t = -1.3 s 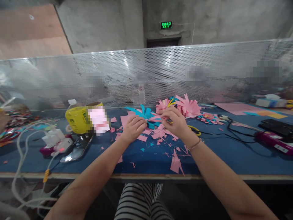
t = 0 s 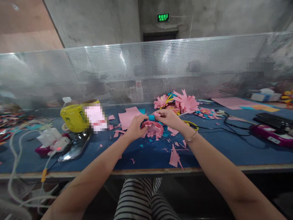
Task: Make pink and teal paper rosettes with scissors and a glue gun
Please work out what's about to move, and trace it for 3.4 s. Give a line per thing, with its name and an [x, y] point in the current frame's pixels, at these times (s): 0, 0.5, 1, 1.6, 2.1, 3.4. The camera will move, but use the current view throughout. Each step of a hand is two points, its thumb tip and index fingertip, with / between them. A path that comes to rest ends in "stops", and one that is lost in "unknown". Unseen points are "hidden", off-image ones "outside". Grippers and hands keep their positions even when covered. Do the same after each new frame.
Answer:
pink and teal paper rosette: [152, 126] [152, 125] [148, 119] [144, 116] [143, 116] [145, 114]
left hand: [148, 125]/[149, 122] [147, 122]/[146, 123] [143, 120]/[147, 121] [142, 124]/[148, 125] [141, 123]/[148, 125] [140, 115]/[140, 111]
right hand: [155, 118]/[152, 119] [162, 107]/[154, 112] [155, 124]/[153, 112] [156, 127]/[146, 119] [156, 126]/[146, 120] [152, 118]/[150, 109]

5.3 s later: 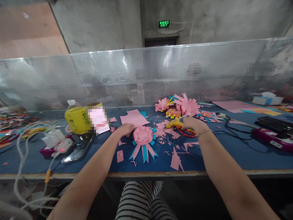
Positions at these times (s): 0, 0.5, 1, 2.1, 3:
left hand: [136, 127]/[133, 131] [137, 127]/[133, 133] [136, 127]/[134, 132] [136, 128]/[135, 132] [135, 124]/[136, 126]
right hand: [183, 129]/[183, 125] [185, 126]/[186, 124] [175, 137]/[171, 132] [172, 130]/[172, 132] [168, 122]/[165, 121]

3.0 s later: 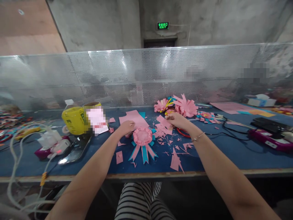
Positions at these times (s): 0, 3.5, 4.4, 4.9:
large notched pink paper sheet: [133, 119] [125, 101] [131, 91] [129, 88]
red and yellow scissors: [182, 133] [164, 116] [162, 124] [163, 123]
small pink paper offcut: [164, 122] [163, 128] hidden hidden
left hand: [135, 124]/[136, 126] [126, 116]/[124, 110] [133, 114]/[132, 111] [133, 114]/[132, 111]
right hand: [168, 122]/[165, 122] [160, 115]/[162, 117] [157, 122]/[160, 125] [157, 120]/[161, 124]

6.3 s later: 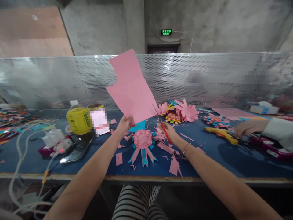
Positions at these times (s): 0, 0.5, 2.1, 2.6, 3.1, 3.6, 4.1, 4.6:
large notched pink paper sheet: [131, 90] [131, 90] [136, 91] [138, 90] [139, 94] [142, 96] [142, 97] [144, 99]
left hand: [134, 115]/[132, 112] [134, 115]/[132, 112] [135, 116]/[134, 116] [136, 117]/[135, 116] [137, 118]/[136, 117] [139, 119]/[137, 119] [139, 120]/[138, 120] [141, 121]/[140, 121]

